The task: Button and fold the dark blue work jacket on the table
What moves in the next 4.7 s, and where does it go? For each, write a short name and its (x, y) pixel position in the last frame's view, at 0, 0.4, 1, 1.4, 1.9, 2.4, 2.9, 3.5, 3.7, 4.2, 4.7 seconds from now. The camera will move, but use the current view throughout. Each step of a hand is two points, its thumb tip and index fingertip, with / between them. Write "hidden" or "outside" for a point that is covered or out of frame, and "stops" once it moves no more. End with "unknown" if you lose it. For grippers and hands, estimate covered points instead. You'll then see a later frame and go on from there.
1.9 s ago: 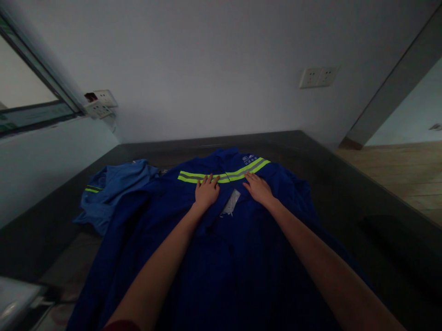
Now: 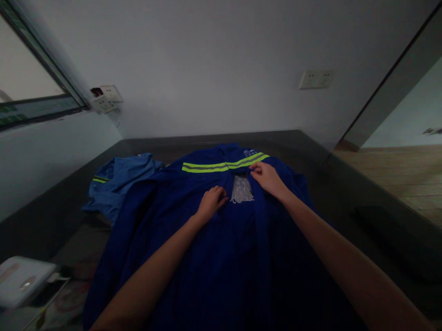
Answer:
left hand: (226, 198)/(226, 197) (230, 191)/(231, 190) (234, 194)/(233, 194) (235, 194)/(234, 194) (233, 192)/(234, 192) (233, 190)/(234, 191) (236, 193)/(237, 194) (236, 193)/(237, 194) (236, 192)/(237, 192) stops
right hand: (252, 173)/(248, 170) (242, 191)/(237, 190) (242, 189)/(238, 188) (249, 177)/(248, 182) (241, 191)/(235, 188) (243, 190)/(239, 187) (242, 190)/(240, 188) (242, 192)/(239, 189) (242, 192)/(238, 188) (242, 193)/(238, 188) (242, 187)/(237, 187)

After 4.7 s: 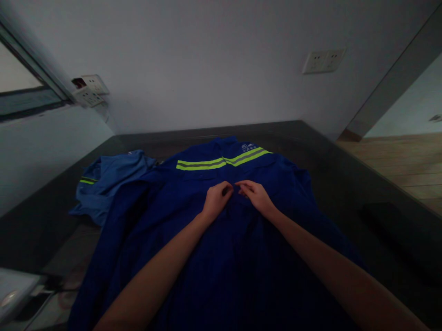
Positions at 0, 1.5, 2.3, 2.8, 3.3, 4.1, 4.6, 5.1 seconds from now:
left hand: (230, 191)/(233, 192) (233, 190)/(232, 192) (232, 193)/(234, 185) (232, 190)/(232, 184) (232, 191)/(234, 185) (229, 186)/(232, 182) (226, 178)/(229, 174) (224, 210)/(226, 205)
right hand: (240, 186)/(235, 186) (237, 190)/(236, 190) (238, 190)/(239, 190) (239, 190)/(240, 186) (241, 190)/(239, 190) (240, 186)/(233, 186) (241, 177)/(235, 175) (241, 204)/(241, 198)

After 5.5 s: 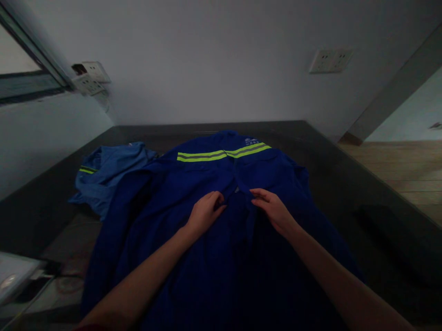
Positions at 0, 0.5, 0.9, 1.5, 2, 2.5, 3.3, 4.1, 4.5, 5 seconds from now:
left hand: (223, 207)/(223, 205) (223, 208)/(225, 205) (225, 206)/(226, 205) (235, 211)/(236, 210) (232, 209)/(232, 211) (231, 213)/(231, 209) (235, 211)/(234, 212) (232, 208)/(232, 209) stops
right hand: (252, 202)/(247, 193) (245, 217)/(241, 192) (248, 204)/(243, 201) (244, 211)/(234, 202) (243, 209)/(235, 202) (243, 211)/(234, 206) (245, 207)/(238, 203) (243, 205)/(237, 200) (239, 207)/(237, 206) (237, 212)/(237, 211)

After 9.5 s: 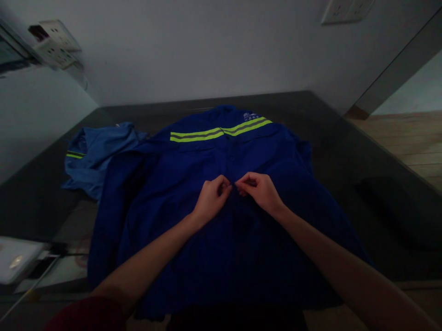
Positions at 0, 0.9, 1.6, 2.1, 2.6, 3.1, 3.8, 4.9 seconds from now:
dark blue work jacket: (222, 184) (223, 185) (220, 186) (219, 176) (219, 176) (221, 174) stops
left hand: (231, 187)/(229, 190) (229, 186)/(230, 188) (229, 175)/(229, 176) (230, 157)/(230, 156) (218, 191)/(222, 186) (225, 191)/(225, 187) (226, 189)/(227, 190) (229, 192)/(229, 193)
right hand: (234, 183)/(238, 187) (239, 182)/(234, 182) (240, 179)/(241, 178) (241, 159)/(242, 158) (226, 194)/(237, 191) (240, 192)/(237, 188) (231, 199)/(234, 192) (240, 186)/(234, 182)

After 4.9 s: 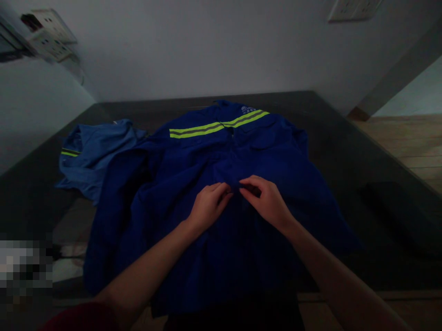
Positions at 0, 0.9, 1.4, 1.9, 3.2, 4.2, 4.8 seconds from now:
right hand: (242, 189)/(236, 185) (242, 189)/(240, 188) (240, 190)/(234, 188) (238, 194)/(231, 188) (239, 194)/(238, 198) (235, 193)/(233, 194) (236, 190)/(237, 194)

